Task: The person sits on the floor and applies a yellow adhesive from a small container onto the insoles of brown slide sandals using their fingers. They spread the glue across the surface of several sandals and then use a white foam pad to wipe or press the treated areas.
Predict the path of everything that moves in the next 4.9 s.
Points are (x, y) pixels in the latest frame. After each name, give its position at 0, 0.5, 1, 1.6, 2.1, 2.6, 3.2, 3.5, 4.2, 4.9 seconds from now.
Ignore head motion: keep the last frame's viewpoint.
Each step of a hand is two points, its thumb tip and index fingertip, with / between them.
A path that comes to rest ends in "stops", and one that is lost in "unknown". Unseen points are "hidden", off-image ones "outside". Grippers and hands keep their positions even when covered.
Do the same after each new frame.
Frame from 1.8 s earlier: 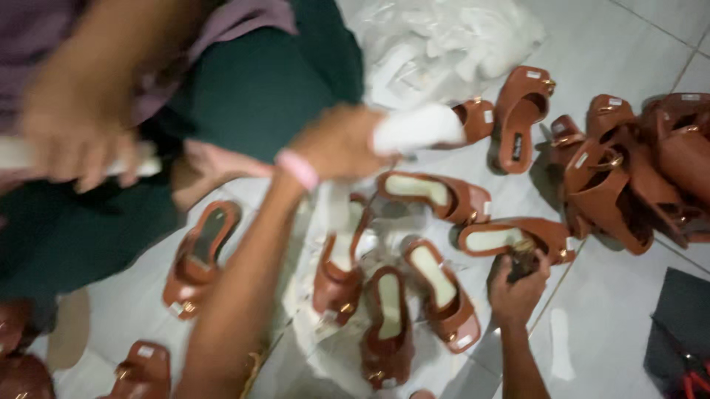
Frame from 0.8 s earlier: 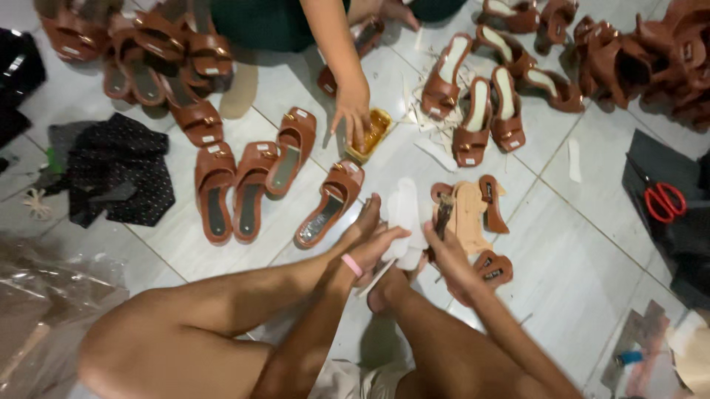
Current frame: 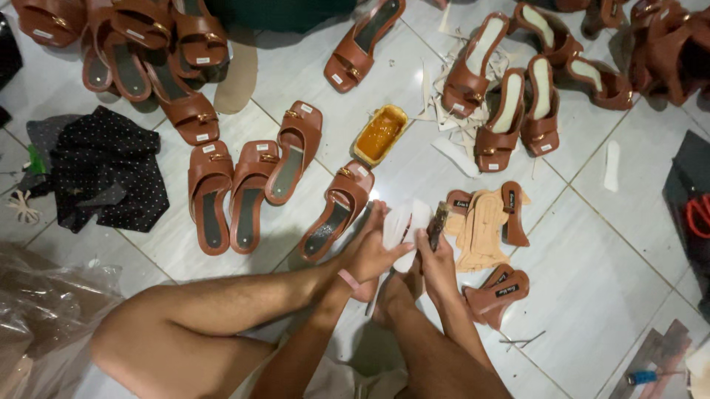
stack of white foam insole pads: (405, 229) (402, 240) (392, 234) (419, 218) (432, 231) (474, 234) (410, 229) (423, 226) (473, 236) (445, 234)
dark-handled glue brush: (437, 226) (396, 289) (415, 274) (453, 232) (467, 230) (508, 230) (436, 245) (443, 244) (497, 239) (473, 229)
left hand: (412, 245)/(396, 207) (392, 223)/(401, 210) (382, 223)/(392, 209) (409, 239)/(410, 215) (422, 254)/(425, 226) (408, 249)/(408, 239) (400, 221)/(408, 213) (394, 207)/(409, 208) (432, 230)/(413, 207) (407, 230)/(415, 223)
right hand: (423, 231)/(417, 232) (407, 260)/(393, 251) (414, 249)/(410, 235) (420, 231)/(430, 222) (446, 229)/(445, 227) (489, 230)/(488, 224) (419, 245)/(424, 229) (426, 244)/(438, 224) (482, 231)/(482, 226) (456, 229)/(455, 230)

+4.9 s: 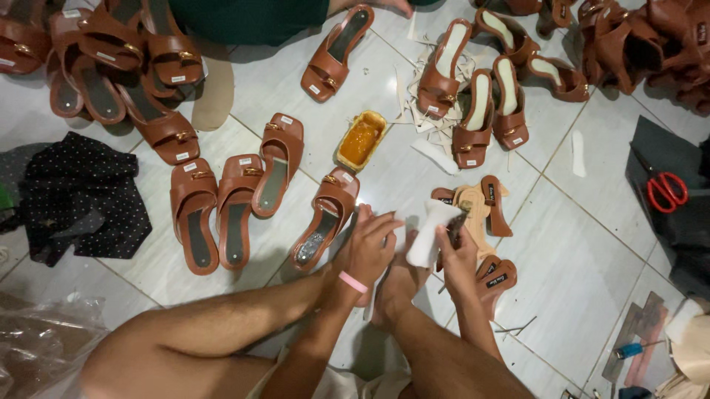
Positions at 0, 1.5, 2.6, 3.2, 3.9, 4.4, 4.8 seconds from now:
stack of white foam insole pads: (430, 233) (405, 234) (395, 205) (392, 207) (401, 210) (402, 209) (386, 216)
dark-handled glue brush: (456, 225) (434, 231) (423, 204) (417, 201) (417, 214) (420, 215) (431, 222)
left hand: (393, 232)/(400, 224) (397, 230)/(390, 218) (386, 209)/(372, 191) (396, 204)/(387, 183) (401, 208)/(413, 171) (393, 204)/(402, 187) (383, 207)/(355, 197)
right hand: (440, 227)/(439, 228) (422, 233)/(421, 237) (406, 211)/(431, 184) (405, 198)/(407, 189) (401, 218)/(412, 195) (404, 217)/(413, 196) (398, 237)/(418, 233)

